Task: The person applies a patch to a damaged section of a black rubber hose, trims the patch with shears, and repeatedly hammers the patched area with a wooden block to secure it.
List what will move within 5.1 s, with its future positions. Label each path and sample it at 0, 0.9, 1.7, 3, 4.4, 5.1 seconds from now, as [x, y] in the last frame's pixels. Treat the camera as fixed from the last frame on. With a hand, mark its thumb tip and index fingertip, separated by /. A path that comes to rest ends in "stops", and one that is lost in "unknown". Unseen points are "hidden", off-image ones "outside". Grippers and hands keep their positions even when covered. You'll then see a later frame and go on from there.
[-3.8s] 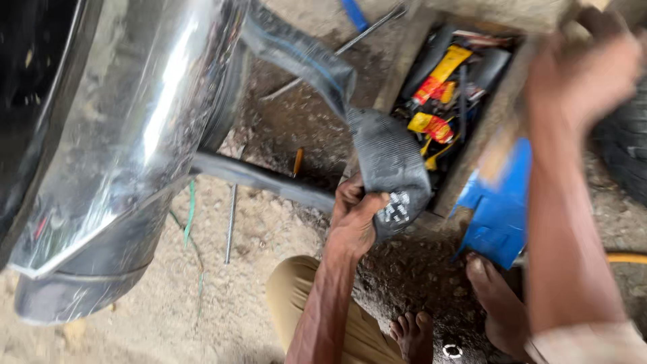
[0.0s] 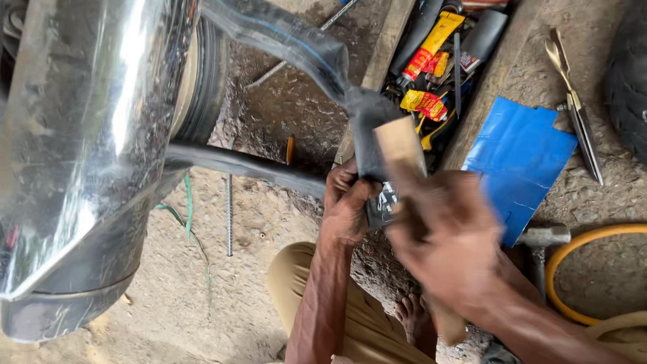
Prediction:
wooden block: [420, 224] hidden [407, 141] [521, 141] [512, 94] [466, 180]
black rubber inner tube: [372, 140] [382, 151] [367, 133] [396, 142] [386, 152] [397, 140]
left hand: [379, 186]/[384, 166] [375, 188]/[379, 166] [378, 189]/[385, 165] [384, 183]/[393, 176] [373, 194]/[379, 169] [387, 189]/[392, 171]

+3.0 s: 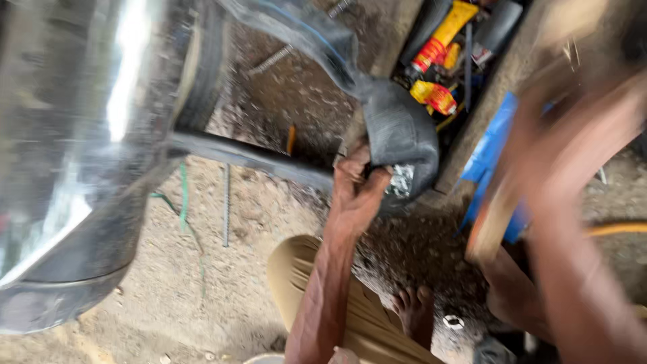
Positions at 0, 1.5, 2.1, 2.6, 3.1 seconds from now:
wooden block: [526, 131] [518, 83] [467, 171] [502, 144] [552, 97]
black rubber inner tube: [397, 131] [387, 142] [399, 129] [402, 129] [392, 141]
left hand: [383, 173]/[393, 166] [372, 183]/[379, 159] [387, 179]/[393, 160] [384, 182]/[393, 164] [379, 178]/[384, 147]
right hand: [510, 91]/[514, 90] outside [454, 149]/[461, 148] [489, 115]/[509, 97] [531, 38]/[556, 5]

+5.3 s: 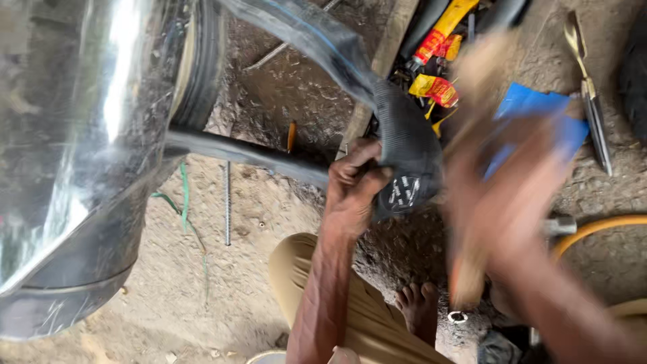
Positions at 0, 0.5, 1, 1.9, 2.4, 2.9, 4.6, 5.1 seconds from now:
wooden block: [473, 172] [468, 170] [465, 172] [522, 100] [511, 108] hidden [486, 153] [516, 147]
black rubber inner tube: [406, 133] [401, 132] [398, 133] [406, 141] [407, 147] [408, 146] [398, 133] [413, 140]
left hand: [391, 183]/[396, 155] [388, 179]/[391, 161] [382, 184]/[388, 155] [387, 174]/[391, 153] [392, 176]/[388, 151] [388, 179]/[383, 154] [381, 180]/[382, 159] [392, 181]/[395, 163]
right hand: [491, 111]/[520, 96] [488, 122]/[492, 104] [455, 144]/[457, 113] [510, 44]/[515, 50] [510, 37]/[520, 26] unknown

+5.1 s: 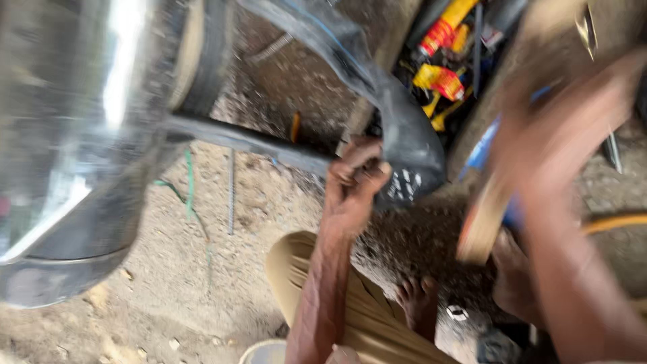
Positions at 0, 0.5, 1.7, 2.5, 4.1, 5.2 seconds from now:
wooden block: [514, 136] [521, 124] [469, 187] hidden hidden [517, 119]
black rubber inner tube: [408, 129] [405, 134] [393, 130] [395, 145] [393, 131] [394, 126]
left hand: [387, 172]/[390, 153] [376, 175]/[380, 155] [388, 176]/[393, 149] [392, 180]/[396, 155] [380, 170]/[383, 140] [380, 170]/[381, 144]
right hand: [491, 82]/[502, 41] [506, 63]/[525, 20] [462, 183]/[467, 143] unknown

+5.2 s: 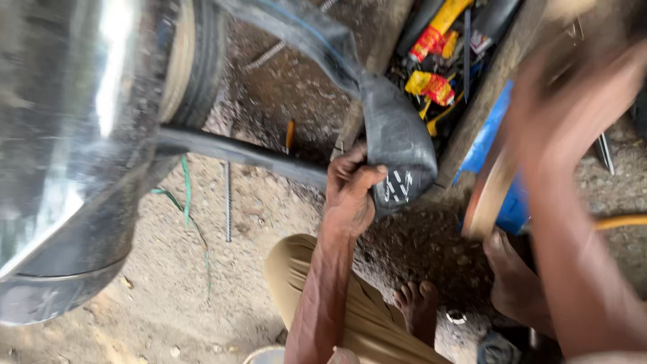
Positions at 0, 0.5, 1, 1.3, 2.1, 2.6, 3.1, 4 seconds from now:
wooden block: [521, 121] [545, 110] [456, 148] [413, 166] [532, 107] [528, 116] [522, 128] [480, 51]
black rubber inner tube: [396, 129] [399, 134] [394, 132] [373, 115] [396, 132] [401, 129] [402, 131] [388, 137]
right hand: [507, 86]/[528, 46] [572, 23]/[581, 35] unknown

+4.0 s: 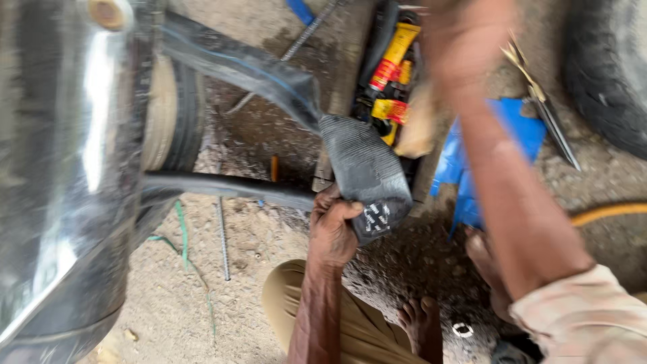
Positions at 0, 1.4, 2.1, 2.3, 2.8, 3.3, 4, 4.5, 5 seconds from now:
wooden block: [433, 81] [395, 193] [547, 160] [397, 215] [397, 220] [398, 224] [389, 120] [387, 139] [389, 140]
black rubber inner tube: [364, 164] [350, 144] [370, 146] [354, 143] [352, 149] [350, 145] [359, 144] [357, 148] [359, 143]
left hand: [359, 208]/[362, 181] [363, 202]/[371, 186] [361, 196]/[371, 174] [359, 201]/[375, 186] [364, 200]/[375, 176] [364, 192]/[374, 181] [369, 198]/[377, 182] [370, 193]/[375, 184] [369, 192]/[374, 186]
right hand: [411, 31]/[412, 28] [384, 168]/[385, 133] [535, 84]/[561, 39] [392, 197]/[392, 165] [383, 194]/[385, 165] [391, 198]/[386, 158] [388, 84]/[394, 50] [380, 115]/[388, 112] [381, 115]/[386, 103]

